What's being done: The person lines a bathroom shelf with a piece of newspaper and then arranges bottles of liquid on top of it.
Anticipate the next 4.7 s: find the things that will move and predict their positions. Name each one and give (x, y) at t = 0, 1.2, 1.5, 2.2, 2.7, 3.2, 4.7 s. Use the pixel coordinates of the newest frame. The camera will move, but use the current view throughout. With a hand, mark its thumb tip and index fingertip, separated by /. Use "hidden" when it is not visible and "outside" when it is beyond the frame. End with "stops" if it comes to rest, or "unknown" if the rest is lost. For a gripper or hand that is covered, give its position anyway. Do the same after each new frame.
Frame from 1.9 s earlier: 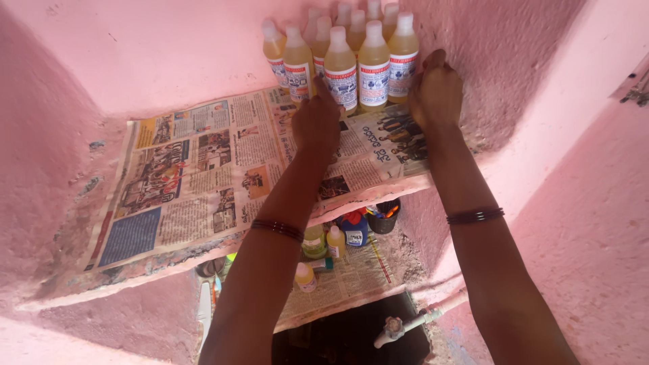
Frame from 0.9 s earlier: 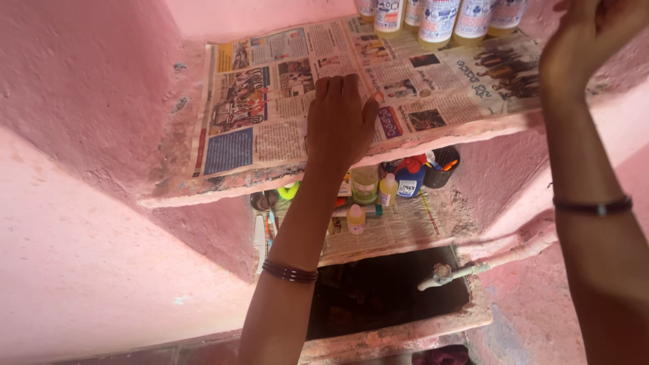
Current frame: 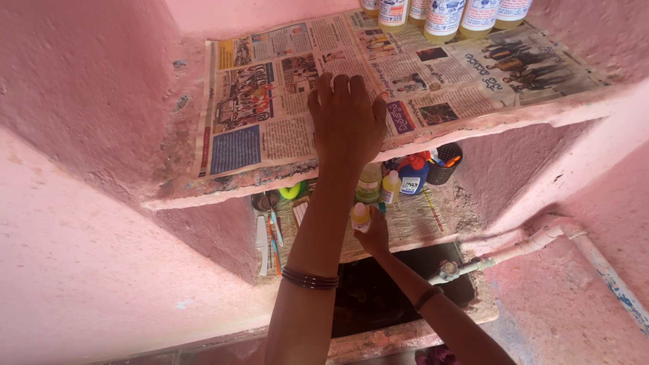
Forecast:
white-capped bottle of yellow liquid: (361, 218) (425, 184) (444, 14) (423, 13) (427, 10) outside (419, 1)
white-capped bottle of yellow liquid: (369, 6) (369, 6) (369, 6) (369, 6) (369, 6) (369, 6) outside
left hand: (381, 98)/(358, 85) (387, 97)/(351, 80) (386, 97)/(352, 76) (384, 92)/(348, 71) (428, 57)/(388, 40) (433, 35)/(391, 15) outside
right hand: (353, 230)/(369, 205) (416, 204)/(438, 166) (429, 24)/outside (496, 18)/(500, 23) (491, 39)/(491, 39) (484, 43)/(490, 46) (478, 46)/(482, 45)

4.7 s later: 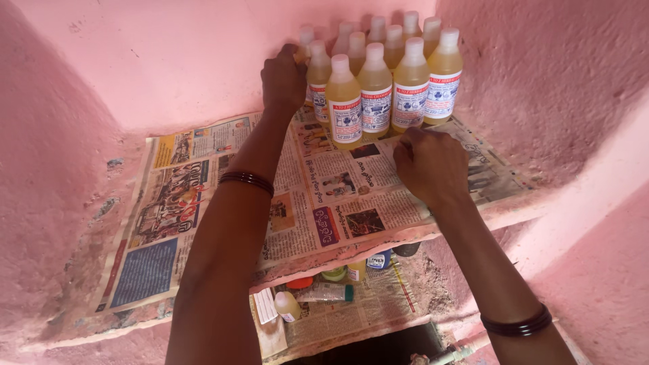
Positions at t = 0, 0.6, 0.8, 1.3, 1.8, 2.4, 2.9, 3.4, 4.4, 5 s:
white-capped bottle of yellow liquid: (344, 105) (344, 105) (344, 105) (344, 105) (344, 105) (344, 105) (344, 105) (359, 180) (321, 203) (205, 178)
white-capped bottle of yellow liquid: (305, 61) (305, 66) (311, 59) (313, 55) (323, 56) (320, 92) (325, 85) (333, 105) (319, 115) (319, 115)
white-capped bottle of yellow liquid: (319, 85) (319, 85) (319, 85) (319, 85) (317, 90) (300, 141) (300, 141) (307, 140) (267, 166) (267, 166)
left hand: (302, 64)/(295, 51) (312, 94)/(301, 63) (321, 94)/(307, 55) (314, 91)/(312, 56) (308, 90)/(315, 70) (307, 74)/(322, 75) (315, 99)/(329, 79) (308, 111)/(300, 92) (282, 198)/(270, 164) (232, 184)/(184, 153)
right hand: (400, 146)/(405, 145) (402, 146)/(407, 145) (400, 148)/(403, 145) (401, 147)/(406, 145) (404, 147)/(407, 146) (403, 147)/(407, 146) (405, 149)/(409, 146) (410, 146)/(415, 144) (353, 191)/(309, 168) (235, 198)/(230, 156)

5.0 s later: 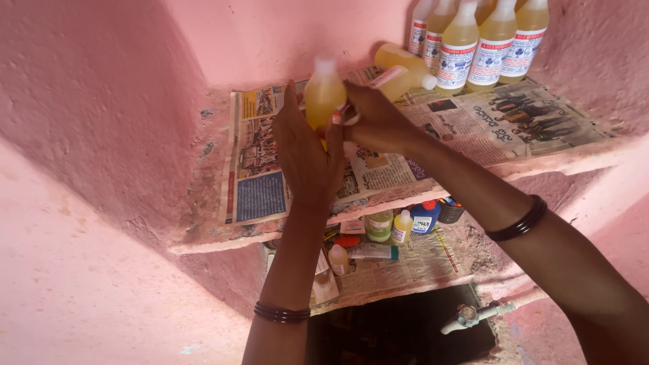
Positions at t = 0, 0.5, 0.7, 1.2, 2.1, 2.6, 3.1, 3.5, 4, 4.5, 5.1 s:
white-capped bottle of yellow liquid: (324, 99) (319, 113) (317, 112) (317, 113) (318, 114) (319, 112) (317, 110) (317, 108) (315, 108) (315, 113) (314, 114)
white-capped bottle of yellow liquid: (404, 64) (404, 64) (404, 64) (390, 65) (368, 67) (402, 47) (394, 45) (375, 44) stops
white-capped bottle of yellow liquid: (390, 83) (370, 103) (356, 90) (324, 79) (329, 79) (329, 79) (329, 79) (329, 79) (329, 79) (329, 79) (344, 86)
left hand: (335, 114)/(292, 85) (343, 118)/(297, 93) (344, 122)/(296, 95) (345, 121)/(289, 95) (337, 114)/(277, 96) (335, 112)/(279, 96) (334, 111)/(279, 97) (335, 110)/(280, 96) (334, 112)/(281, 96) (343, 127)/(285, 98) (340, 126)/(295, 110)
right hand: (322, 135)/(316, 98) (390, 116)/(360, 89) (369, 106)/(354, 74) (343, 122)/(333, 80) (380, 48)/(394, 52) (406, 10)/(412, 6) (387, 57)/outside (373, 54)/outside (375, 58)/outside (357, 120)/(354, 73) (340, 124)/(352, 82)

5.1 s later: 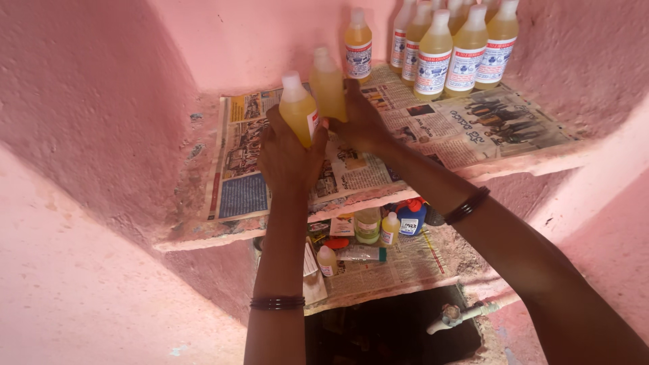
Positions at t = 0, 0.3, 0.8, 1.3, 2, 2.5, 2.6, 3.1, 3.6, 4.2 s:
white-capped bottle of yellow liquid: (299, 112) (300, 115) (300, 116) (298, 116) (302, 115) (302, 115) (301, 114) (309, 98) (396, 66) (392, 65)
white-capped bottle of yellow liquid: (328, 86) (377, 79) (389, 76) (382, 68) (386, 54) (386, 47) stops
left hand: (325, 124)/(283, 109) (325, 125)/(284, 109) (326, 128)/(285, 113) (324, 129)/(282, 111) (328, 128)/(286, 112) (324, 137)/(280, 105) (324, 138)/(282, 106) (333, 121)/(291, 92) (415, 86)/(380, 63) (396, 93)/(375, 91)
right hand: (327, 123)/(338, 84) (369, 111)/(394, 73) (379, 111)/(409, 68) (374, 107)/(402, 73) (375, 105)/(388, 80) (437, 98)/(433, 94) (461, 95)/(461, 92) (450, 109)/(459, 109) stops

